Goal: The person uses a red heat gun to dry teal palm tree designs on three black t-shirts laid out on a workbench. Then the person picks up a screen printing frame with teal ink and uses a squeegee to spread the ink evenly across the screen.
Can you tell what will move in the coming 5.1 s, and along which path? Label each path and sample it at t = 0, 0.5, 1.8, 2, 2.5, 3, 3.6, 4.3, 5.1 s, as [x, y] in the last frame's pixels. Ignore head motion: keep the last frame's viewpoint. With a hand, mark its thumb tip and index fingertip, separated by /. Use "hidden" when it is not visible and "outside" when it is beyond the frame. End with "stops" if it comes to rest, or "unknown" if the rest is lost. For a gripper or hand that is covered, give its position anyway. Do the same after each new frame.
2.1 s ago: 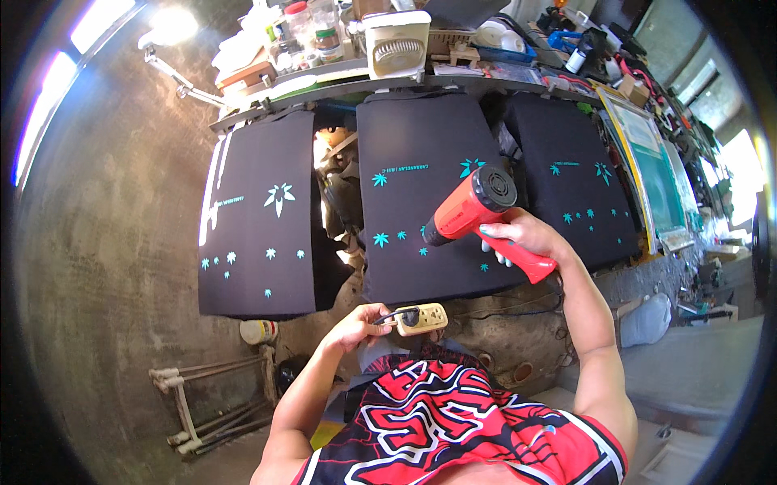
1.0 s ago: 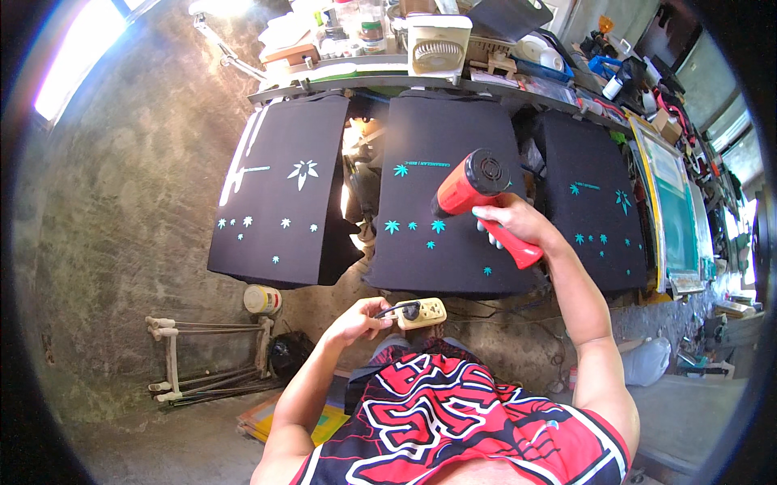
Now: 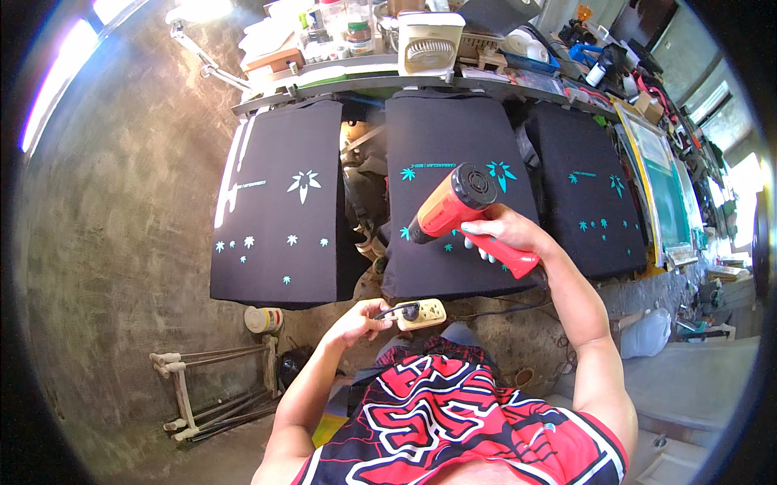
red heat gun: [456, 209] [553, 191] [587, 206] [591, 206] [579, 228] [563, 188] [546, 131] [535, 133] [539, 146]
cream power strip: [421, 314] [458, 310] [512, 303] [517, 302] [515, 307] [511, 312] [497, 303] [469, 290] [462, 285]
left hand: [393, 323]/[390, 318] [428, 318]/[424, 314] [488, 313]/[483, 310] [492, 313]/[487, 310] [492, 318]/[487, 315] [488, 325]/[482, 322] [471, 314]/[466, 310] [439, 295]/[435, 294] [430, 288]/[427, 286]
right hand: [466, 223]/[465, 227] [555, 210]/[548, 213] [595, 224]/[583, 223] [598, 224]/[588, 222] [591, 244]/[578, 245] [573, 202]/[561, 204] [547, 142]/[541, 152] [540, 147]/[538, 156] [545, 157]/[544, 166]

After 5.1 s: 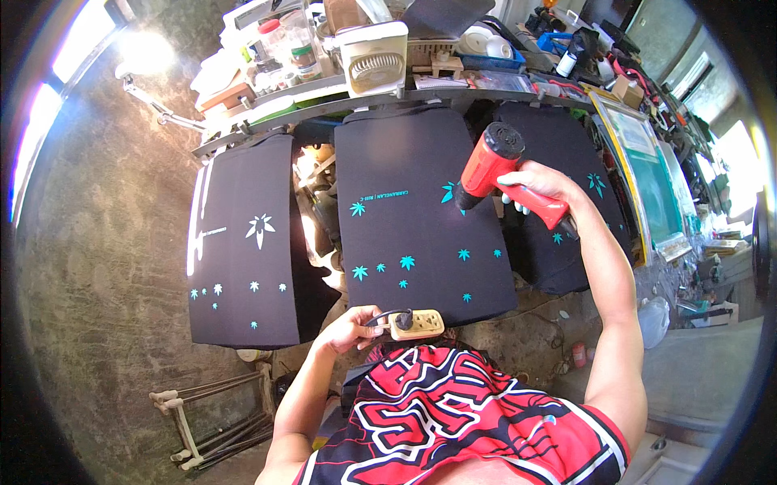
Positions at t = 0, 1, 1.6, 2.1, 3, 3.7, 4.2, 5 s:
red heat gun: [492, 165] [486, 162] [396, 167] [383, 171] [388, 170] [444, 164] [390, 181] [399, 172]
cream power strip: [418, 324] [416, 324] [404, 319] [399, 322] [403, 322] [412, 322] [409, 320] [414, 326]
left hand: [384, 329]/[381, 327] [382, 332]/[379, 329] [371, 329]/[368, 327] [366, 332]/[364, 329] [370, 334]/[367, 331] [380, 331]/[377, 328] [376, 333]/[373, 330] [382, 338]/[378, 336]
right hand: [499, 177]/[500, 186] [494, 174]/[497, 184] [400, 184]/[403, 190] [387, 191]/[389, 195] [389, 189]/[391, 195] [442, 179]/[444, 187] [397, 197]/[395, 200] [400, 194]/[399, 198]

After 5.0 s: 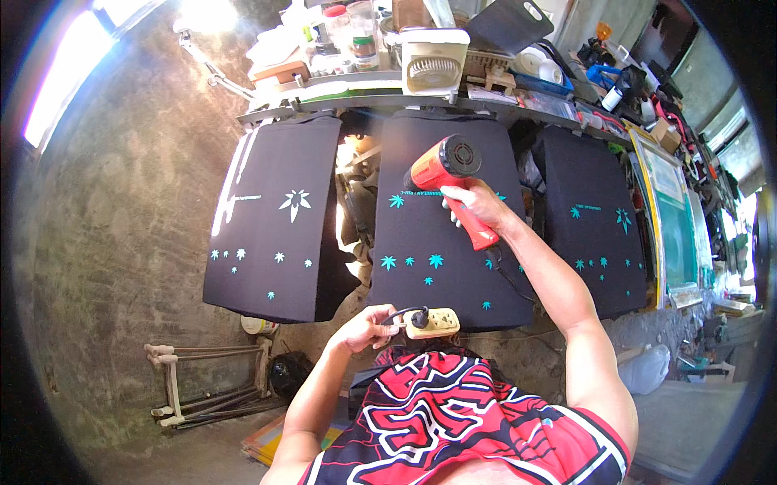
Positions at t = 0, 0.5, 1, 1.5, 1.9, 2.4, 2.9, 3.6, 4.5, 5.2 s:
red heat gun: [447, 171] [482, 171] [453, 180] [433, 232] [454, 172] [494, 217] [510, 246] [610, 263] [638, 260] [637, 254]
cream power strip: [432, 323] [431, 328] [433, 330] [431, 329] [441, 333] [459, 341] [478, 345] [480, 352] [595, 323] [595, 316]
left hand: [399, 328]/[396, 326] [399, 333]/[397, 330] [402, 335]/[398, 332] [400, 336]/[396, 332] [409, 340]/[406, 337] [431, 351]/[427, 347] [450, 353]/[445, 350] [450, 353]/[447, 347] [575, 332]/[573, 328] [577, 325]/[574, 323]
right hand: [444, 192]/[442, 196] [476, 185]/[480, 199] [452, 201]/[448, 204] [447, 252]/[438, 251] [455, 190]/[449, 194] [504, 238]/[492, 235] [521, 269]/[508, 266] [606, 280]/[597, 284] [640, 278]/[630, 278] [643, 268]/[633, 269]

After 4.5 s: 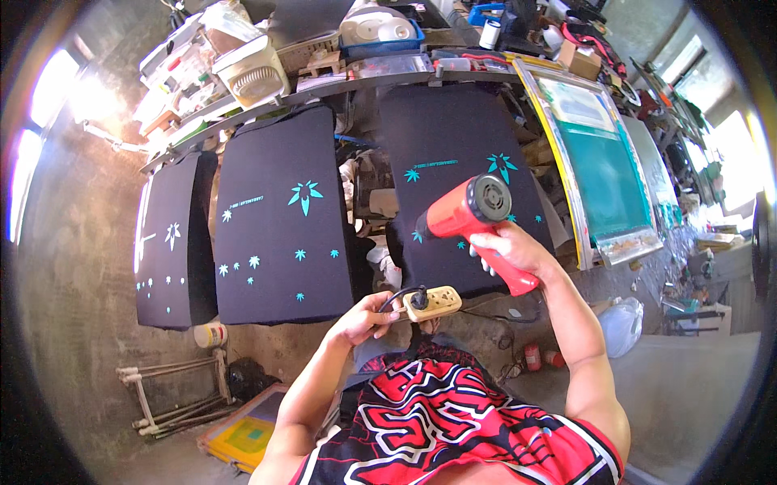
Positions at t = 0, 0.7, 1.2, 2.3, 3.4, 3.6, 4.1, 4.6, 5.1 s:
red heat gun: [471, 215] [471, 207] [473, 202] [516, 192] [504, 183] [539, 167] [575, 184] [571, 186] [579, 209]
cream power strip: [432, 303] [430, 295] [421, 300] [485, 281] [478, 288] [482, 287] [510, 281] [518, 283] [523, 289]
left hand: [397, 316]/[396, 312] [398, 308]/[395, 305] [388, 310]/[386, 306] [459, 297]/[453, 294] [453, 306]/[448, 301] [457, 303]/[452, 299] [485, 292]/[481, 289] [497, 296]/[491, 292] [498, 303]/[494, 297]
right hand: [472, 241]/[467, 241] [479, 226]/[475, 227] [474, 229]/[470, 229] [531, 207]/[521, 208] [515, 204]/[506, 205] [545, 185]/[535, 184] [582, 205]/[571, 206] [579, 202]/[568, 205] [589, 231]/[578, 234]

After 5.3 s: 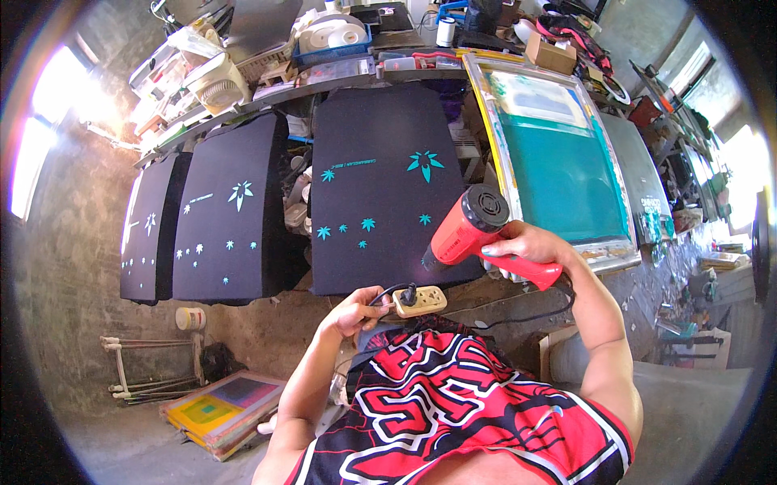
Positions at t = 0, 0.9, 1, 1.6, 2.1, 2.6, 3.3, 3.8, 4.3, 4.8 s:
red heat gun: [471, 230] [474, 125] [464, 117] [451, 122] [449, 123] [454, 124] [381, 120] [344, 141] stops
cream power strip: [420, 301] [421, 291] [418, 292] [410, 286] [414, 288] [409, 290] [373, 285] [347, 280] [338, 280] [331, 281]
left hand: [388, 312]/[386, 305] [388, 303]/[385, 298] [386, 305]/[384, 299] [379, 301]/[377, 295] [383, 303]/[380, 297] [377, 304]/[374, 300] [339, 296]/[338, 292] [315, 289]/[315, 286] [306, 286]/[308, 284] [301, 286]/[303, 284]
right hand: [486, 245]/[484, 251] [469, 134]/[465, 143] [459, 126]/[456, 136] [449, 129]/[451, 144] [451, 134]/[454, 148] [452, 134]/[457, 147] [378, 133]/[383, 147] [346, 154]/[349, 158] [339, 157]/[343, 163] [338, 156]/[342, 163]

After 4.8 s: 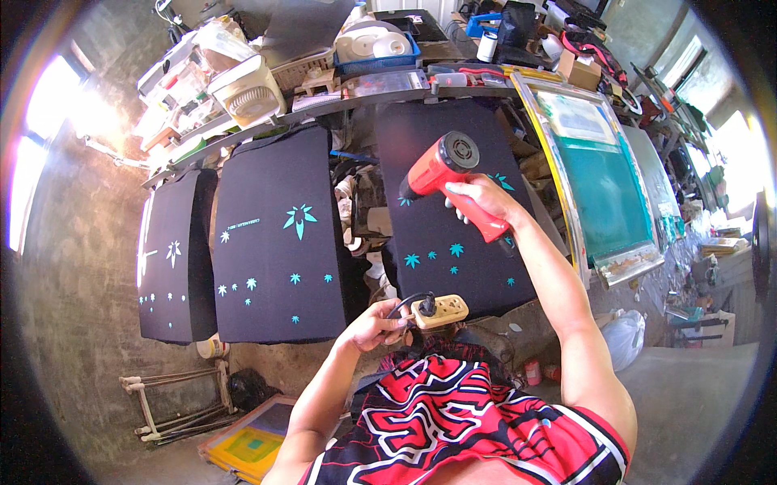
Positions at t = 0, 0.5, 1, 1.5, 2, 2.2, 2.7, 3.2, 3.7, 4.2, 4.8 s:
red heat gun: [444, 170] [457, 160] [498, 154] [443, 167] [448, 157] [449, 161] [474, 154] [461, 162] [462, 178] [472, 229] [490, 215]
cream power strip: [439, 312] [449, 307] [478, 298] [475, 296] [466, 297] [466, 298] [466, 298] [469, 299] [463, 307] [457, 317] [456, 320]
left hand: [407, 321]/[407, 318] [417, 319]/[415, 315] [450, 311]/[446, 307] [448, 313]/[443, 309] [440, 315]/[435, 312] [440, 315]/[435, 311] [439, 313]/[436, 310] [441, 313]/[437, 309] [435, 321]/[433, 316] [430, 328]/[426, 324] [429, 336]/[425, 330]
right hand: [448, 185]/[444, 191] [457, 175]/[451, 182] [499, 166]/[494, 176] [452, 180]/[446, 186] [454, 173]/[448, 180] [455, 175]/[449, 180] [474, 169]/[473, 180] [466, 180]/[458, 182] [469, 190]/[462, 193] [485, 249]/[474, 247] [497, 239]/[488, 239]

